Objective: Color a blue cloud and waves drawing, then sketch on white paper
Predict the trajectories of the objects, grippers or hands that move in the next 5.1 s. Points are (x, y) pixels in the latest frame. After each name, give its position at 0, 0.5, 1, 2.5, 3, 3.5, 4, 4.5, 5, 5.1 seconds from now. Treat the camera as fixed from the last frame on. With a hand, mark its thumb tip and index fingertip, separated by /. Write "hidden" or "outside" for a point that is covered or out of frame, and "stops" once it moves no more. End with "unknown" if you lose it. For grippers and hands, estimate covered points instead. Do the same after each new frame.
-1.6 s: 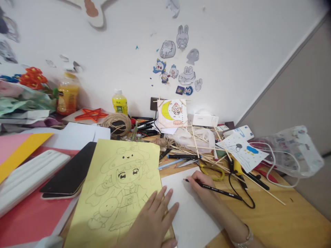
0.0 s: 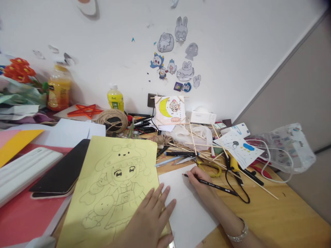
black pencil: (210, 184) (208, 186) (209, 185) (211, 185) (211, 185) (215, 190) (211, 188) (210, 188) (207, 193) (208, 192)
left hand: (165, 231)/(177, 203) (164, 231)/(178, 203) (164, 230)/(177, 203) (165, 232)/(177, 203) (165, 231)/(177, 203) (165, 234)/(176, 204) (166, 233)/(173, 206) (164, 234)/(174, 206) (172, 235)/(177, 203) (170, 236)/(176, 204)
right hand: (187, 172)/(192, 181) (187, 172)/(191, 181) (188, 172)/(192, 182) (188, 172)/(193, 182) (189, 171)/(196, 181) (191, 170)/(191, 176) (191, 171)/(188, 171) (189, 173)/(191, 181) (185, 177)/(185, 181) (185, 177)/(187, 184)

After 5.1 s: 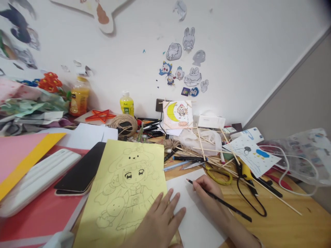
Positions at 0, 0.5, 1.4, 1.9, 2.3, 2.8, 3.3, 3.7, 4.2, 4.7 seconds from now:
black pencil: (218, 199) (216, 197) (215, 196) (215, 195) (216, 195) (216, 196) (219, 192) stops
left hand: (179, 243)/(185, 210) (173, 241)/(187, 212) (173, 240)/(187, 211) (172, 239)/(187, 212) (173, 240)/(187, 211) stops
right hand: (193, 182)/(195, 190) (195, 179)/(199, 191) (194, 180)/(197, 192) (194, 180)/(197, 192) (195, 179)/(199, 192) (195, 179)/(199, 192) (199, 176)/(203, 189) (200, 176)/(204, 188) stops

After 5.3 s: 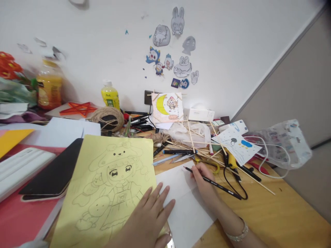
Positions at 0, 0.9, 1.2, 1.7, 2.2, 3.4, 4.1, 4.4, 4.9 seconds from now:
black pencil: (213, 183) (205, 186) (205, 185) (204, 186) (204, 187) (201, 185) (201, 183) (201, 183) (206, 182)
right hand: (193, 166)/(193, 176) (187, 171)/(190, 183) (188, 170)/(191, 182) (187, 172)/(189, 183) (187, 172)/(187, 183) (184, 175)/(184, 184) (185, 174)/(186, 184) (185, 174)/(186, 185) (188, 172)/(188, 183)

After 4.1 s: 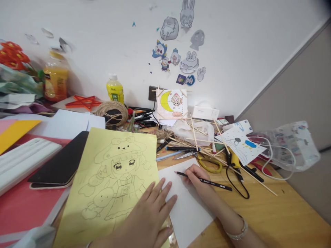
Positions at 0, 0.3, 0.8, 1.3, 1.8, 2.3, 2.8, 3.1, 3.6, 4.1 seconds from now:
black pencil: (203, 180) (203, 180) (208, 180) (210, 172) (204, 174) stops
right hand: (187, 171)/(187, 181) (187, 171)/(188, 181) (190, 169)/(190, 179) (190, 166)/(187, 175) (186, 169)/(184, 178) (188, 168)/(185, 177) (190, 167)/(187, 177) (191, 166)/(187, 176) (191, 166)/(188, 175) (189, 167)/(185, 173)

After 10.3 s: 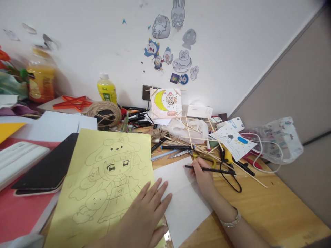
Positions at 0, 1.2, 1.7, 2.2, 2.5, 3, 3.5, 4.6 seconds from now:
black pencil: (209, 169) (211, 171) (200, 181) (197, 182) (197, 182) stops
left hand: (162, 223)/(173, 198) (160, 231)/(172, 198) (161, 228)/(173, 198) stops
right hand: (193, 160)/(193, 170) (190, 163)/(189, 161) (180, 171)/(182, 179) (179, 171)/(181, 181) stops

